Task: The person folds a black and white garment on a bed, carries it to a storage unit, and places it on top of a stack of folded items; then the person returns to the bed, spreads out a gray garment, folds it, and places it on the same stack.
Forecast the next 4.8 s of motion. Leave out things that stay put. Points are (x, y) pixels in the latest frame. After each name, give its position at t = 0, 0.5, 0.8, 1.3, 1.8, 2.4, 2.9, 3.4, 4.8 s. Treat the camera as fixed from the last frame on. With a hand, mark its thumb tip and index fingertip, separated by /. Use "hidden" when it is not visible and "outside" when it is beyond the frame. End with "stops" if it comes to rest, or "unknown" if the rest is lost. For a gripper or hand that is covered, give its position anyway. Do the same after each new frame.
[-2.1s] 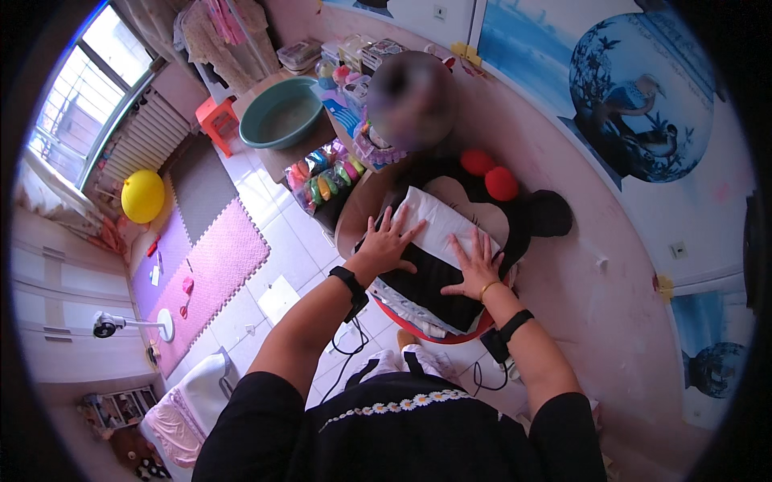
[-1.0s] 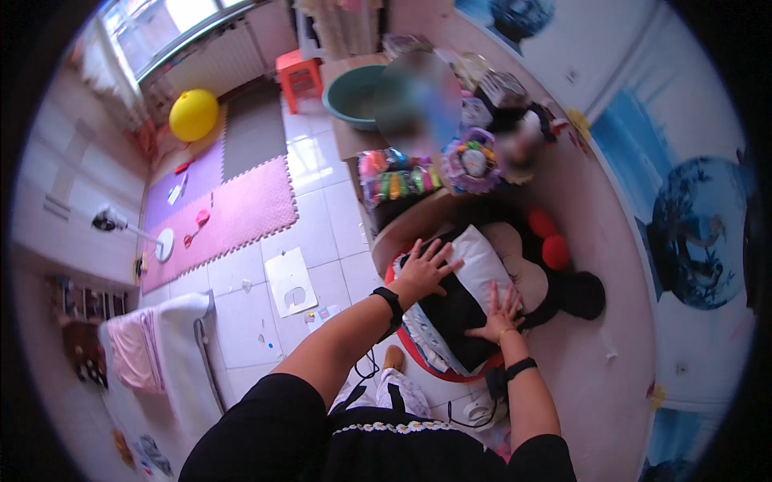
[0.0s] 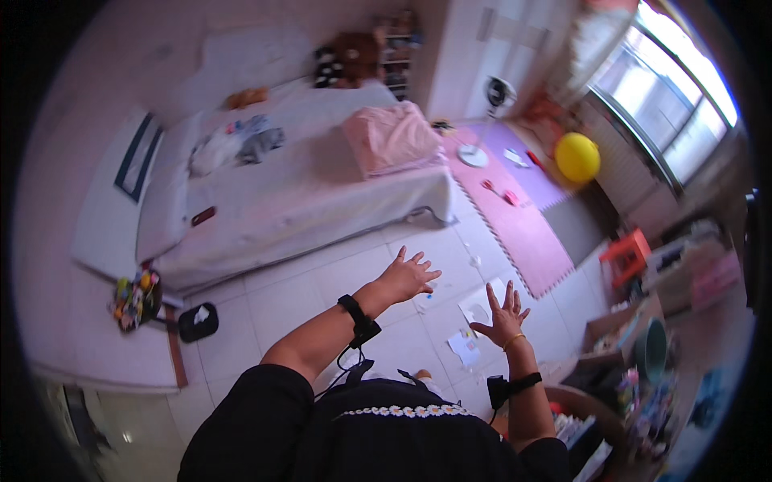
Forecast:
gray garment: (259, 146) (259, 146) (259, 146) (259, 146) (259, 146) (259, 146) (259, 146) (259, 144) (228, 122)
left hand: (429, 294)/(438, 274) (303, 247)/(305, 232) (274, 215)/(277, 205) (246, 203)/(249, 196) (228, 182)/(231, 176) (217, 183)/(218, 180) (220, 187)/(221, 184) (223, 198)/(224, 197) (223, 144)/(223, 144)
right hand: (470, 330)/(489, 285) (362, 256)/(351, 213) (335, 216)/(326, 181) (301, 195)/(291, 169) (274, 176)/(269, 154) unknown

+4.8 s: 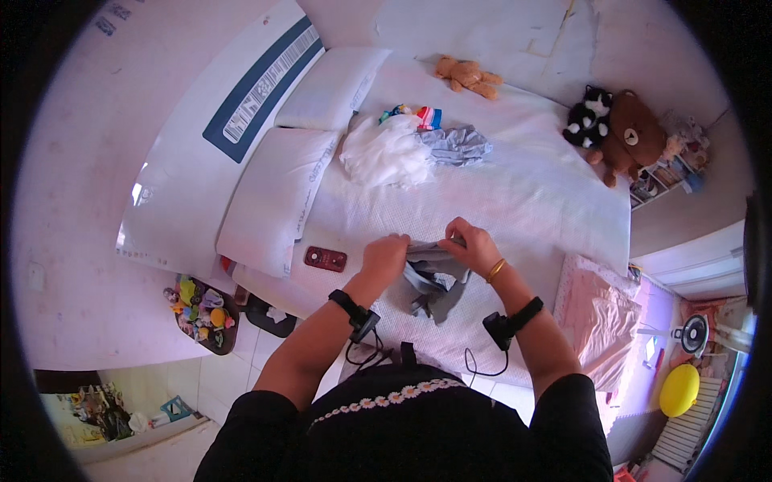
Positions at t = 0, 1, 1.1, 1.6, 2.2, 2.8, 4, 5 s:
gray garment: (434, 277) (444, 280) (436, 279) (394, 295) (414, 282) (437, 298) (462, 199) (446, 276)
left hand: (401, 251)/(402, 248) (385, 292)/(416, 266) (384, 276)/(399, 264) (406, 243)/(420, 233) (392, 255)/(405, 234) (399, 298)/(402, 279) (340, 161)/(344, 149) (363, 295)/(362, 296)
right hand: (441, 245)/(450, 234) (520, 228)/(517, 221) (512, 226)/(510, 219) (436, 284)/(443, 273) (445, 253)/(438, 246) (475, 252)/(473, 243) (586, 197)/(585, 186) (510, 344)/(510, 342)

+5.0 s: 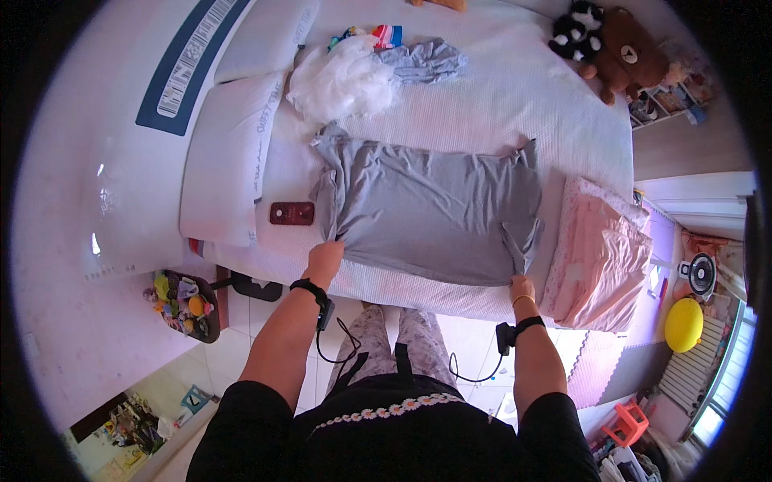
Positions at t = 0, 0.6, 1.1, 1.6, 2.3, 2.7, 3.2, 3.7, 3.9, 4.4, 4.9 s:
gray garment: (431, 211) (421, 221) (414, 214) (413, 217) (406, 208) (377, 212) (378, 210) (375, 210) (367, 200) (364, 205) (364, 216)
left hand: (337, 249)/(337, 249) (329, 266)/(329, 266) (310, 259)/(312, 255) (317, 238)/(323, 222) (326, 227)/(332, 216) (274, 258)/(275, 258) (293, 190)/(300, 181) (289, 182)/(285, 178) (272, 159)/(269, 156) (276, 229)/(267, 222) (277, 274)/(278, 271)
right hand: (512, 280)/(511, 278) (488, 272)/(491, 261) (429, 254)/(430, 237) (386, 238)/(395, 201) (371, 241)/(396, 200) (371, 241)/(398, 199) (372, 242)/(400, 203) (371, 245)/(400, 205) (371, 244)/(400, 205) (373, 244)/(401, 204) (373, 241)/(398, 198)

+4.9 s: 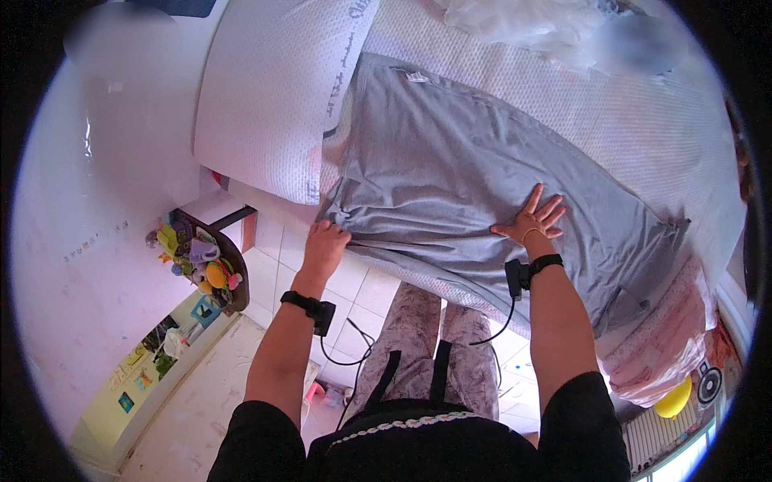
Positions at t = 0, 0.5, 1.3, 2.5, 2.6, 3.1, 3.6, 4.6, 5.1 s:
gray garment: (489, 193) (515, 216) (539, 233) (548, 239) (548, 239) (549, 237) (556, 238) (564, 245) (561, 236)
left hand: (343, 244)/(345, 238) (321, 245)/(321, 244) (445, 278)/(445, 273) (474, 313)/(485, 310) (469, 316)/(482, 311) (480, 306)/(481, 297) (481, 305)/(480, 299) (476, 308)/(475, 303) (492, 281)/(481, 269)
right hand: (491, 233)/(540, 187) (502, 290)/(523, 253) (545, 323)/(556, 307) (594, 318)/(594, 310) (593, 334)/(595, 323) (578, 357)/(579, 351) (611, 319)/(613, 315) (596, 351)/(595, 346) (627, 332)/(633, 328)

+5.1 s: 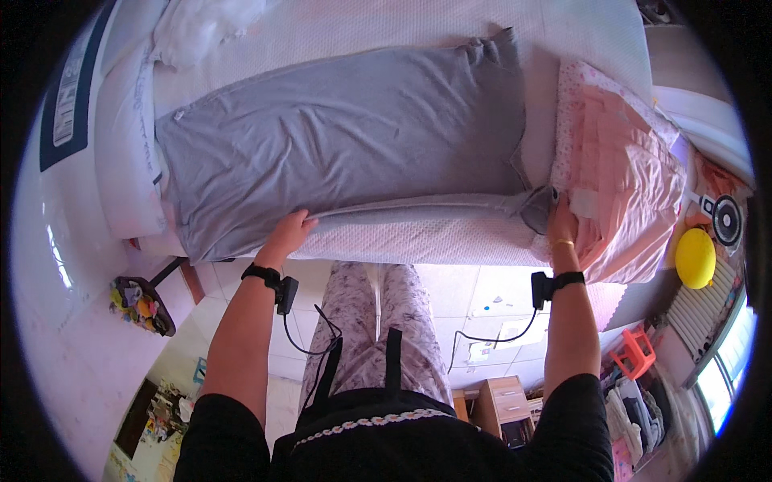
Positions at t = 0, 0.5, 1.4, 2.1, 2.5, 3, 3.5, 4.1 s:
gray garment: (356, 139) (348, 141) (306, 149) (279, 148) (273, 148) (274, 143) (271, 142) (280, 150)
left hand: (318, 219)/(310, 214) (322, 195)/(312, 192) (251, 228)/(251, 226) (210, 244)/(210, 241) (192, 238)/(192, 231) (189, 188)/(183, 189) (193, 185)/(191, 184) (251, 222)/(247, 214)
right hand: (557, 204)/(564, 196) (543, 173)/(547, 162) (427, 205)/(448, 173) (345, 208)/(388, 173) (339, 200)/(391, 170) (329, 196)/(387, 175) (328, 200)/(384, 175) (321, 199)/(379, 175)

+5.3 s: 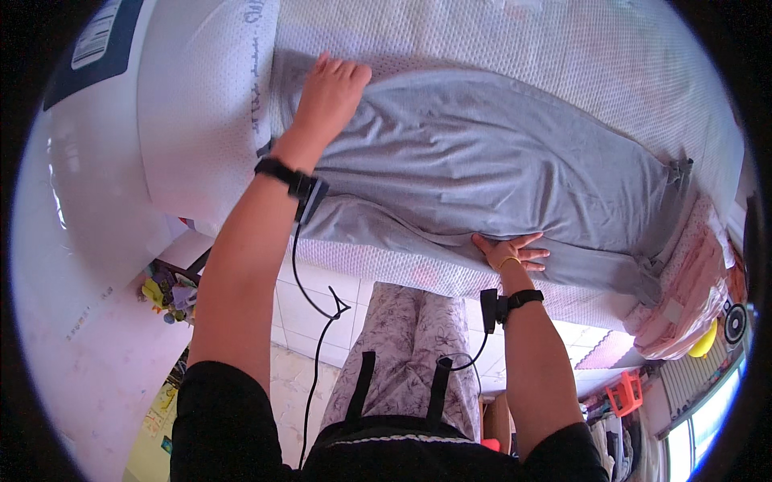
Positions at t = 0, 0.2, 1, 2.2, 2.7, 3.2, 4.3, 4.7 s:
gray garment: (476, 178) (475, 197) (470, 203) hidden (487, 205) (490, 204) (474, 205) (473, 196)
red phone: hidden hidden hidden (345, 161) (345, 161) (336, 130) (317, 74) (317, 74)
left hand: (354, 88)/(361, 80) (348, 161)/(351, 157) (296, 143)/(305, 124) (322, 179)/(330, 136) (318, 180)/(334, 138) (322, 149)/(329, 98) (282, 158)/(284, 148) (316, 170)/(317, 159)

